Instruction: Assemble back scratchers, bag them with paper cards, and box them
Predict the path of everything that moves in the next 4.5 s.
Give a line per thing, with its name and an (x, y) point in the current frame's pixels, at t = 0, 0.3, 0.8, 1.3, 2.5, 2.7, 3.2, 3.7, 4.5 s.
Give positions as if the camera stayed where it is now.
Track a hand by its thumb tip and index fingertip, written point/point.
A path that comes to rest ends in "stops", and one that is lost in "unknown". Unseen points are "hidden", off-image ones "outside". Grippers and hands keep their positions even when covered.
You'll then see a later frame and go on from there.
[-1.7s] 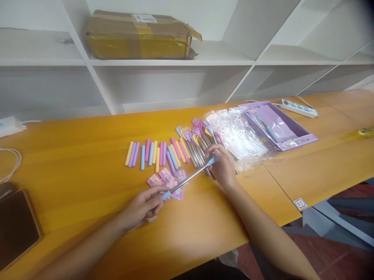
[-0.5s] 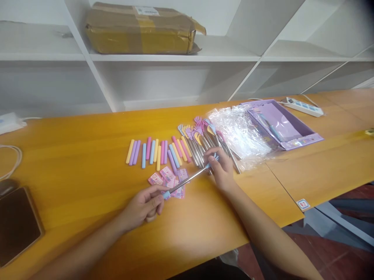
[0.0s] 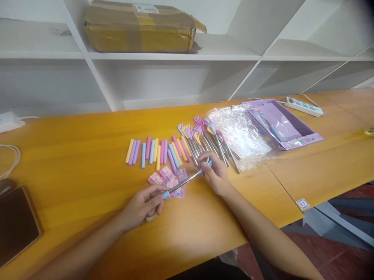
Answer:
blue telescopic back scratcher: (183, 183) (182, 183) (182, 185) (176, 190) (184, 193) (191, 163) (199, 173) (191, 164) (200, 105)
left hand: (163, 196)/(168, 193) (163, 196)/(168, 193) (164, 196)/(168, 194) (165, 199)/(165, 200) (175, 204)/(180, 194) (174, 174)/(179, 165) (180, 178)/(188, 163) (169, 169)/(191, 158) (5, 109)/(22, 119)
right hand: (202, 161)/(199, 163) (199, 165)/(196, 165) (204, 158)/(198, 166) (196, 169)/(195, 181) (191, 179)/(199, 180) (205, 178)/(213, 164) (243, 156)/(235, 172) (228, 155)/(215, 162) (314, 97)/(302, 105)

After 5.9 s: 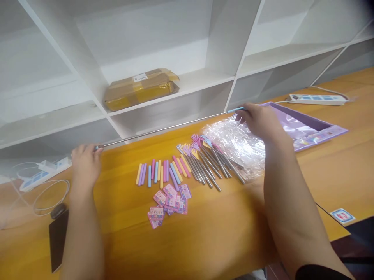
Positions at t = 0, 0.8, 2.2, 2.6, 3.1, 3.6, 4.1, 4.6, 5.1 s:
blue telescopic back scratcher: (167, 129) (169, 134) (167, 135) (160, 157) (160, 158) (160, 158) (168, 136) (172, 132) (184, 130)
left hand: (101, 148)/(102, 147) (115, 152)/(111, 154) (113, 153)/(112, 154) (155, 160)/(151, 161) (155, 161)/(151, 164) (154, 161)/(151, 164) (107, 150)/(107, 153) (112, 149)/(113, 150) (119, 151)/(119, 150)
right hand: (240, 112)/(238, 118) (237, 118)/(234, 124) (233, 117)/(230, 119) (177, 157)/(171, 157) (168, 158)/(172, 159) (171, 156)/(175, 158) (240, 118)/(230, 116) (243, 117)/(238, 116) (251, 111)/(249, 109)

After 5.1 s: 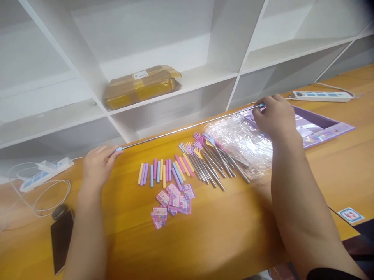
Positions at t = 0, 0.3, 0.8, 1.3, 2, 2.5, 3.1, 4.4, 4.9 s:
blue telescopic back scratcher: (187, 128) (184, 128) (188, 128) (188, 128) (184, 130) (168, 138) (164, 162) (163, 165) (160, 159)
left hand: (121, 151)/(120, 150) (119, 150)/(119, 149) (122, 150)/(121, 149) (122, 151)/(122, 150) (120, 151)/(120, 150) (130, 154)/(129, 154) (159, 165)/(157, 167) (159, 168)/(156, 169) (154, 164)/(156, 163)
right hand: (257, 109)/(254, 107) (254, 110)/(251, 108) (258, 109)/(254, 108) (259, 109)/(255, 107) (255, 112)/(251, 107) (220, 127)/(208, 127) (186, 161)/(181, 164) (174, 166)/(180, 168) (179, 158)/(175, 161)

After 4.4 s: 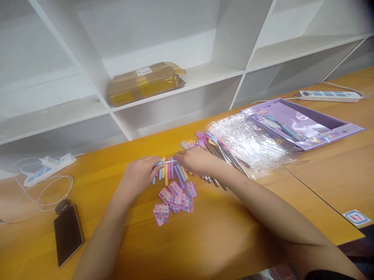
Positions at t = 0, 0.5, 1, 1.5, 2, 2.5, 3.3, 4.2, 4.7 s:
blue telescopic back scratcher: (166, 163) (163, 157) (159, 155) (161, 130) (176, 125) (167, 125) (169, 124) (175, 131) (172, 156)
left hand: (162, 165)/(158, 167) (157, 161)/(159, 160) (153, 157)/(153, 157) (82, 150)/(85, 150) (102, 145)/(103, 142) (94, 145)/(95, 143) (94, 146)/(89, 142) (124, 150)/(123, 147) (165, 164)/(162, 168)
right hand: (177, 163)/(183, 166) (182, 156)/(178, 159) (184, 151)/(174, 152) (245, 111)/(233, 111) (256, 107)/(251, 105) (249, 109)/(244, 106) (251, 108)/(245, 106) (236, 116)/(225, 115) (187, 148)/(186, 149)

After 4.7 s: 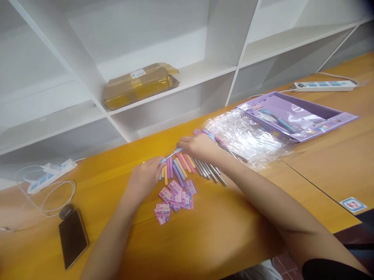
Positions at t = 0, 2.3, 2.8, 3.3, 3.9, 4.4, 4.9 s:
blue telescopic back scratcher: (170, 156) (177, 192) (190, 177) (189, 175) (188, 179) (188, 176) (185, 180)
clear plastic bag: hidden (184, 210) (181, 210) (155, 188) (171, 188) (170, 188) (165, 190)
left hand: (163, 163)/(161, 167) (177, 196)/(183, 195) (183, 211)/(175, 203) (167, 189)/(158, 185) (185, 203)/(183, 181) (186, 209)/(183, 184) (186, 209)/(181, 185)
right hand: (185, 146)/(184, 148) (183, 177)/(180, 179) (189, 168)/(189, 179) (190, 195)/(187, 188) (185, 194)/(188, 193) (186, 195)/(186, 189) (181, 193)/(186, 192)

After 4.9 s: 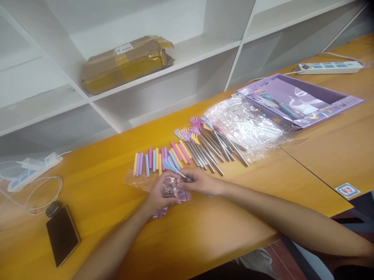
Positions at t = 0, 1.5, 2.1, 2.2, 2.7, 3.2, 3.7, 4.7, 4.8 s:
blue telescopic back scratcher: (180, 173) (194, 174) (190, 179) (190, 178) (188, 180) (184, 185) (182, 186) (179, 189) (179, 188)
left hand: (181, 204)/(175, 178) (171, 184)/(162, 169) (173, 187)/(168, 171) (172, 185)/(170, 170) (171, 183)/(176, 172) (178, 190)/(180, 180) (178, 189)/(177, 191) (175, 189)/(176, 202) (174, 187)/(175, 200)
right hand: (176, 187)/(181, 185) (193, 176)/(195, 190) (186, 180)/(192, 189) (186, 179)/(186, 186) (185, 181)/(179, 184) (183, 186)/(173, 179) (179, 188)/(169, 177) (176, 191)/(167, 174) (176, 193)/(166, 175)

